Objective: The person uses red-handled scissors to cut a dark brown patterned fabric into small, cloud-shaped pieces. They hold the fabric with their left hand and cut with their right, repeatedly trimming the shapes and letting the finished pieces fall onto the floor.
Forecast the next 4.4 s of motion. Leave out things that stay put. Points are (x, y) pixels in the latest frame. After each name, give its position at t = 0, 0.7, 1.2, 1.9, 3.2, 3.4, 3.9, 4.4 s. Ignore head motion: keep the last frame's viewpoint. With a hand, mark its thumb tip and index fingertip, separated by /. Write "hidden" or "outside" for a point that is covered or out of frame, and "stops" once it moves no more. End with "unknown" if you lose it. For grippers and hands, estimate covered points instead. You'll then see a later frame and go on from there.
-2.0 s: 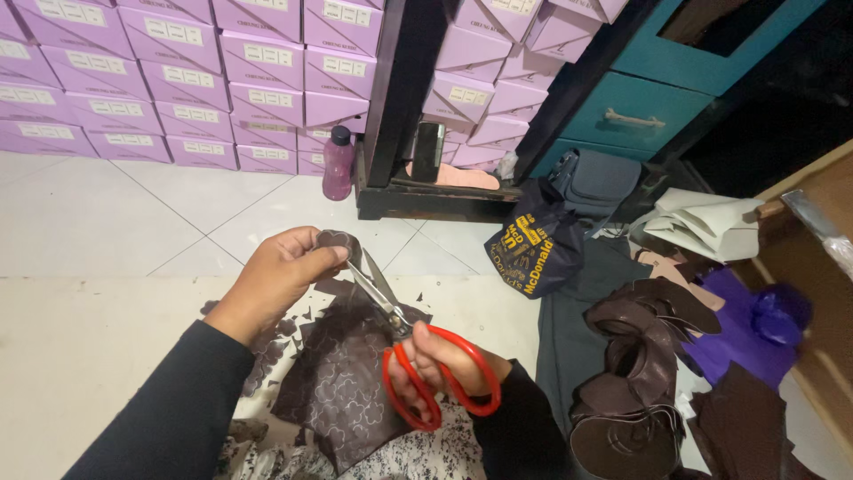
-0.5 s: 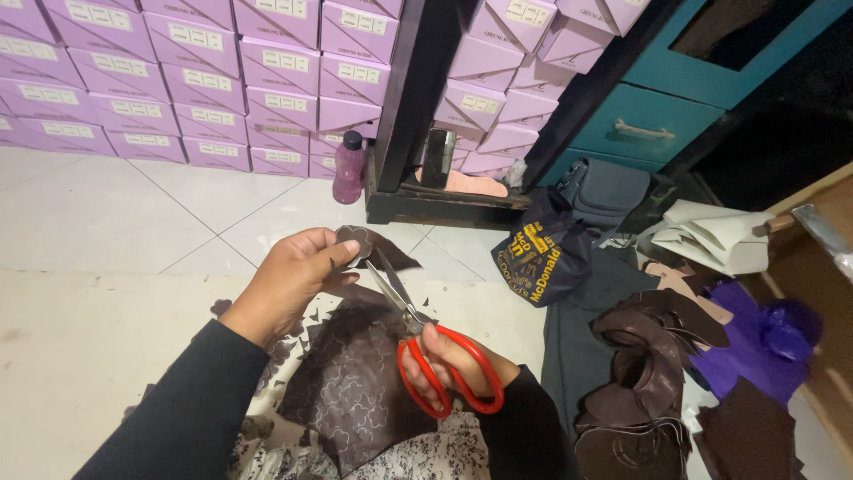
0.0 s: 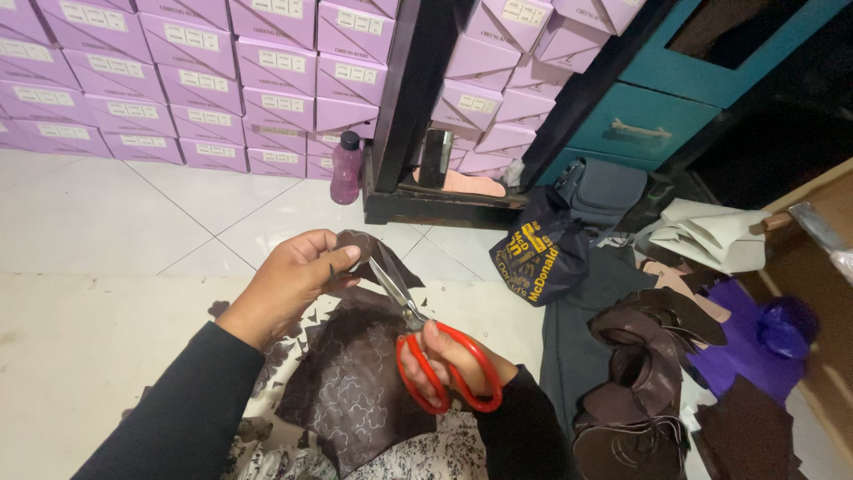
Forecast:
red-handled scissors: (418, 327) (415, 328) (404, 330) (401, 324) (412, 320) stops
small dark brown fabric piece: (365, 253) (369, 261) (373, 270) (380, 269) (382, 263) (380, 264) stops
left hand: (354, 251)/(349, 263) (361, 261)/(360, 256) (369, 273)/(372, 280) (378, 270)/(387, 275) (379, 267)/(382, 275) (379, 268)/(383, 271) (376, 272)/(375, 276) (374, 273)/(364, 280)
right hand: (437, 316)/(427, 382) (417, 323)/(409, 376) (391, 334)/(388, 359) (395, 324)/(380, 343) (401, 320)/(392, 342) (401, 322)/(397, 345) (405, 325)/(398, 347) (408, 327)/(405, 351)

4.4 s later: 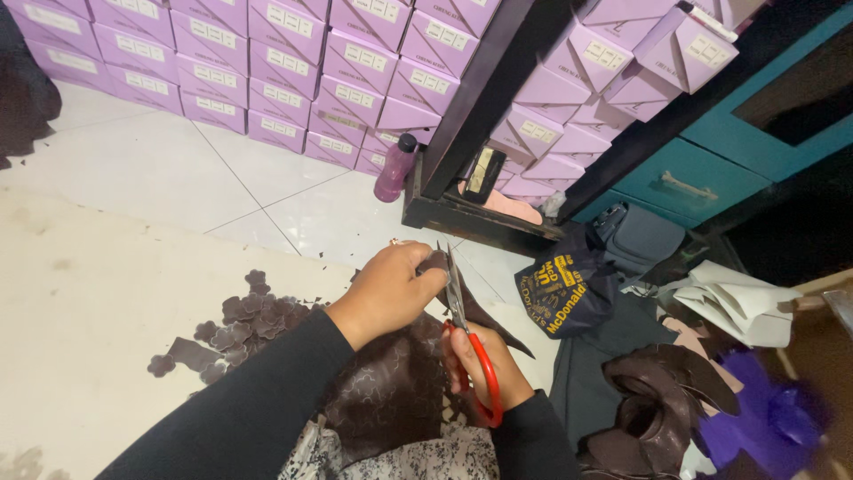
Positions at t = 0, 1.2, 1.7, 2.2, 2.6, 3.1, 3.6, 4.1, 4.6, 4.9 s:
left hand: (439, 272)/(424, 277) (443, 276)/(435, 280) (443, 282)/(437, 286) (440, 280)/(438, 281) (448, 281)/(447, 284) (449, 281)/(448, 280) (450, 281)/(451, 281) (448, 281)/(446, 277) (445, 274)/(439, 275) (451, 284)/(453, 293)
right hand: (458, 329)/(445, 352) (458, 332)/(444, 350) (450, 336)/(445, 351) (453, 331)/(446, 352) (476, 341)/(445, 358) (456, 340)/(453, 354) (461, 344)/(445, 354) (456, 340)/(453, 348) (471, 339)/(449, 349) (471, 344)/(449, 351)

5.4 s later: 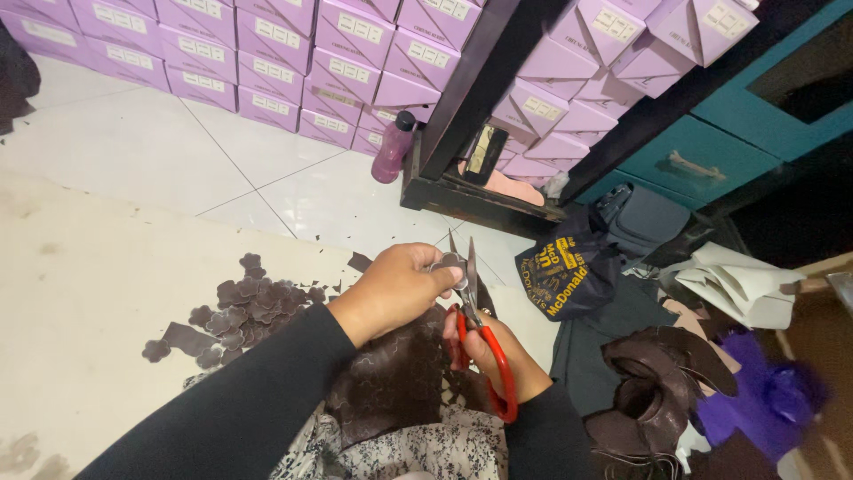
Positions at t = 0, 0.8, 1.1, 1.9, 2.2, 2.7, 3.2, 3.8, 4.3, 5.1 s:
small dark brown fabric piece: (452, 268) (452, 265) (449, 276) (458, 275) (459, 274) (464, 275) (453, 264) (461, 278) (467, 284) (462, 275)
left hand: (458, 273)/(455, 282) (452, 268)/(455, 272) (451, 277)/(448, 288) (459, 271)/(462, 282) (462, 270)/(466, 285) (467, 271)/(469, 284) (461, 268)/(459, 260) (458, 267)/(459, 279) (467, 274)/(468, 285) (459, 271)/(460, 280)
right hand: (473, 334)/(448, 337) (464, 320)/(448, 331) (463, 325)/(444, 338) (466, 315)/(448, 329) (476, 321)/(443, 335) (472, 319)/(452, 325) (467, 319)/(458, 332) (483, 326)/(447, 331) (468, 340)/(454, 335) (475, 327)/(455, 337)

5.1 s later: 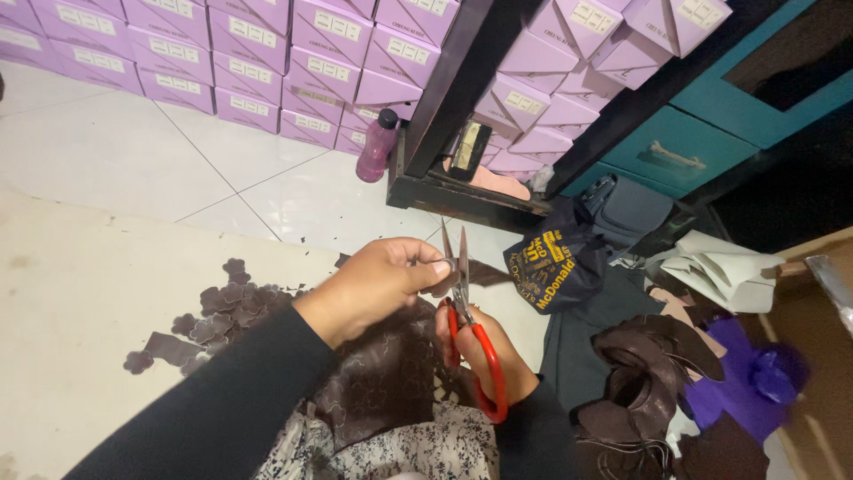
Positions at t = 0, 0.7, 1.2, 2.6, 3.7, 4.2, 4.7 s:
red-handled scissors: (464, 316) (467, 316) (462, 307) (458, 313) (441, 306) (458, 304) (497, 298)
small dark brown fabric piece: (448, 273) (458, 278) (448, 266) (428, 266) (422, 250) (425, 256) (347, 225)
left hand: (444, 270)/(446, 278) (455, 270)/(455, 276) (452, 260)/(452, 263) (430, 260)/(430, 261) (419, 248)/(424, 254) (427, 259)/(429, 256) (346, 226)/(345, 228)
right hand: (462, 325)/(443, 335) (466, 327)/(444, 332) (455, 304)/(438, 324) (447, 319)/(450, 342) (434, 308)/(430, 339) (457, 300)/(434, 327) (478, 301)/(464, 333)

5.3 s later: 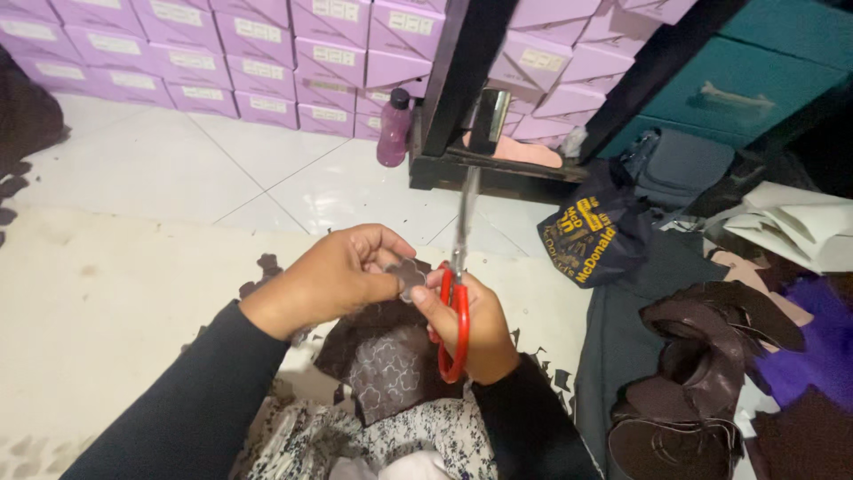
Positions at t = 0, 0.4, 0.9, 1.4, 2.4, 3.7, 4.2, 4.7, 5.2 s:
red-handled scissors: (457, 271) (486, 266) (508, 265) (447, 292) (451, 295) (455, 299) (452, 296) (453, 294) (445, 290)
small dark brown fabric piece: (408, 277) (438, 275) (433, 257) (415, 221) (415, 220) (421, 239) (419, 239) (427, 251) (422, 253)
left hand: (397, 287)/(408, 263) (421, 277)/(428, 273) (433, 261)/(437, 267) (416, 228)/(411, 245) (420, 224)/(412, 243) (428, 243)/(422, 236) (424, 241)/(420, 228) (430, 243)/(430, 242) (422, 246)/(424, 243)
right hand: (422, 295)/(426, 296) (445, 285)/(451, 285) (459, 282)/(468, 282) (434, 298)/(427, 315) (438, 294)/(435, 321) (448, 303)/(438, 322) (441, 302)/(435, 318) (439, 296)/(429, 310) (433, 292)/(416, 299)

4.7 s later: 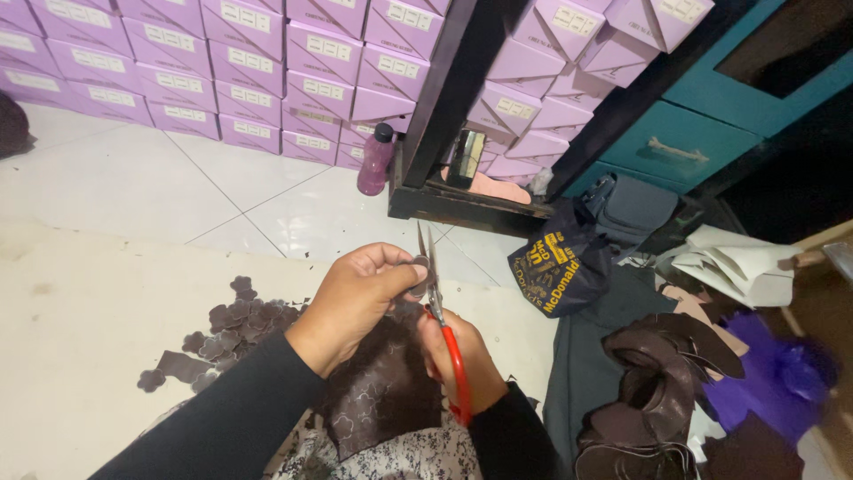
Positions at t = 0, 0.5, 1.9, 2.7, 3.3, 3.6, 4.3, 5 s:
red-handled scissors: (439, 317) (432, 314) (522, 291) (590, 305) (522, 294) (543, 275) (483, 292) (461, 301)
brown fabric strip with traced outlines: hidden hidden hidden (412, 394) (468, 291) (501, 222) (384, 212) (404, 216)
left hand: (421, 269)/(421, 267) (413, 270)/(413, 268) (333, 255)/(329, 251) (416, 367)/(416, 362) (455, 298)/(453, 305) (485, 234)/(494, 242) (408, 243)/(416, 243) (440, 248)/(444, 258)
right hand: (427, 319)/(415, 333) (422, 315)/(403, 322) (507, 286)/(489, 306) (566, 302)/(553, 326) (500, 306)/(501, 321) (504, 276)/(516, 283) (447, 307)/(459, 309) (441, 306)/(434, 317)

